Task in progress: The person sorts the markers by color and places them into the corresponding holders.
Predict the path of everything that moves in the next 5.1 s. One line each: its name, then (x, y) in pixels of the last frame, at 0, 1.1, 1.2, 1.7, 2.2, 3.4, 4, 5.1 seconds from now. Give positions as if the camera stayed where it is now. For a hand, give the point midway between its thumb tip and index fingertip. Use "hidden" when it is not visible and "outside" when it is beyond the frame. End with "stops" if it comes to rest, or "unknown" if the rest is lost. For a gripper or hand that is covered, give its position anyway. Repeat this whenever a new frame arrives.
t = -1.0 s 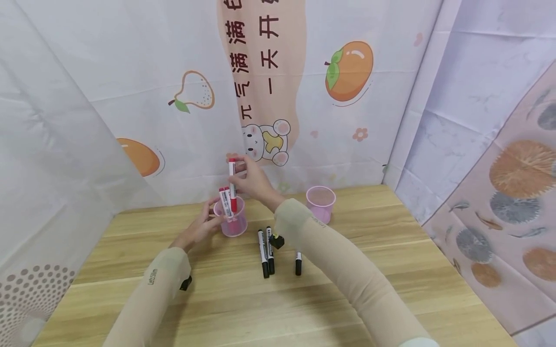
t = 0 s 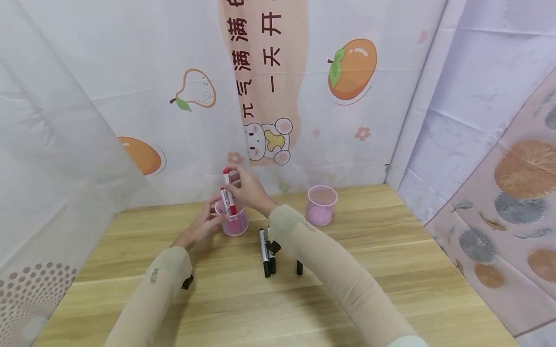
white marker with red cap: (230, 193) (228, 197) (229, 198) (230, 202) (230, 203) (232, 204) (231, 205) (236, 203)
right hand: (221, 178) (217, 184) (219, 185) (219, 187) (220, 191) (224, 193) (224, 195) (234, 206)

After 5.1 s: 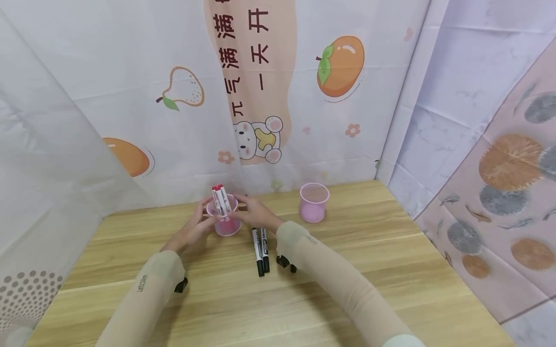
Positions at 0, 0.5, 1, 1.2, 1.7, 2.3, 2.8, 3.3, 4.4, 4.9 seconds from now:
white marker with black cap: (257, 253) (257, 253) (257, 253) (257, 253) (259, 253) (258, 251) (253, 253) (252, 254) (253, 253) (260, 242)
left hand: (212, 207) (210, 204) (238, 205) (253, 215) (259, 233) (255, 242) (254, 242) (252, 245) (254, 242) (262, 229)
right hand: (225, 205) (235, 204) (280, 178) (300, 178) (313, 187) (315, 192) (317, 193) stops

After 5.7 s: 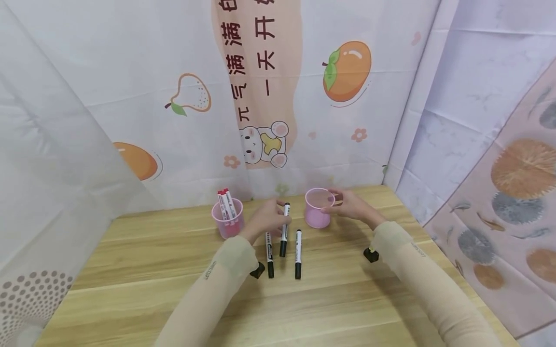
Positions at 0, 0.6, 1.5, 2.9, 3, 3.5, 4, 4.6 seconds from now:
white marker with black cap: (285, 229) (299, 217) (311, 199) (319, 185) (319, 187) (321, 196) (323, 198) (323, 201)
left hand: (287, 214) (301, 201) (311, 182) (318, 167) (321, 171) (321, 178) (322, 182) (322, 185)

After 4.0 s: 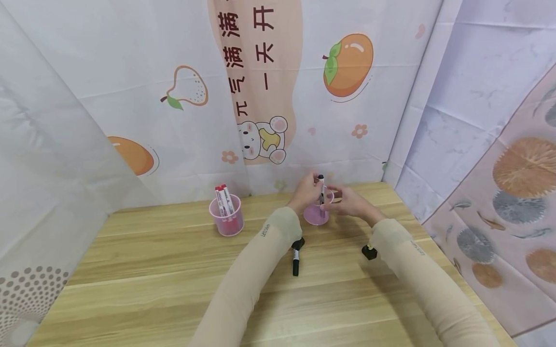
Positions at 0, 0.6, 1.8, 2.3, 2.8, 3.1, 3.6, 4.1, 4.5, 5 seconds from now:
left hand: (321, 180) (321, 182) (321, 181) (319, 181) (306, 182) (298, 196) (296, 231) (296, 246) stops

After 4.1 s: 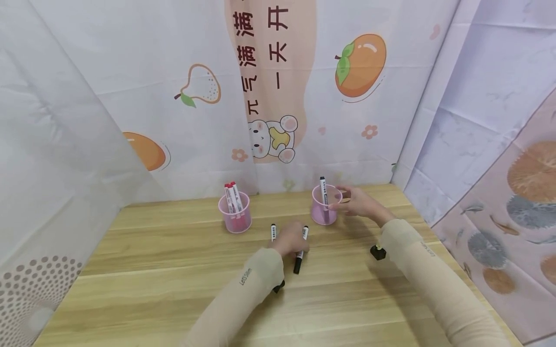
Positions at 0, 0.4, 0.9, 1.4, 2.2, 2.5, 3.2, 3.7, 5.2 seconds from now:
white marker with black cap: (301, 250) (301, 250) (302, 250) (301, 250) (308, 242) (312, 230) (318, 211) (323, 198) (316, 181)
left hand: (304, 245) (302, 246) (302, 248) (302, 248) (308, 234) (315, 222) (321, 200) (324, 183) (309, 164)

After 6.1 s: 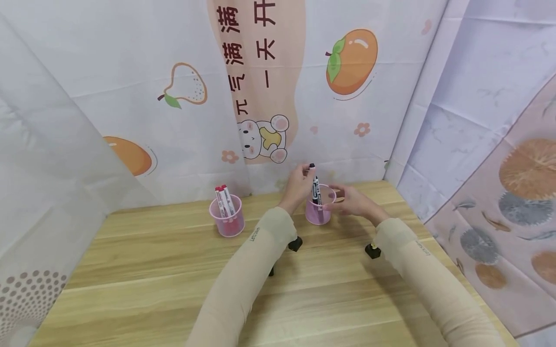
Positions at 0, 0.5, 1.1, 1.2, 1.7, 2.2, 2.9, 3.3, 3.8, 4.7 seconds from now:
white marker with black cap: (314, 185) (315, 188) (316, 191) (316, 193) (319, 194) stops
left hand: (312, 167) (314, 170) (314, 174) (314, 174) (316, 178) (316, 180) (315, 177) (317, 173) (309, 178) (267, 244)

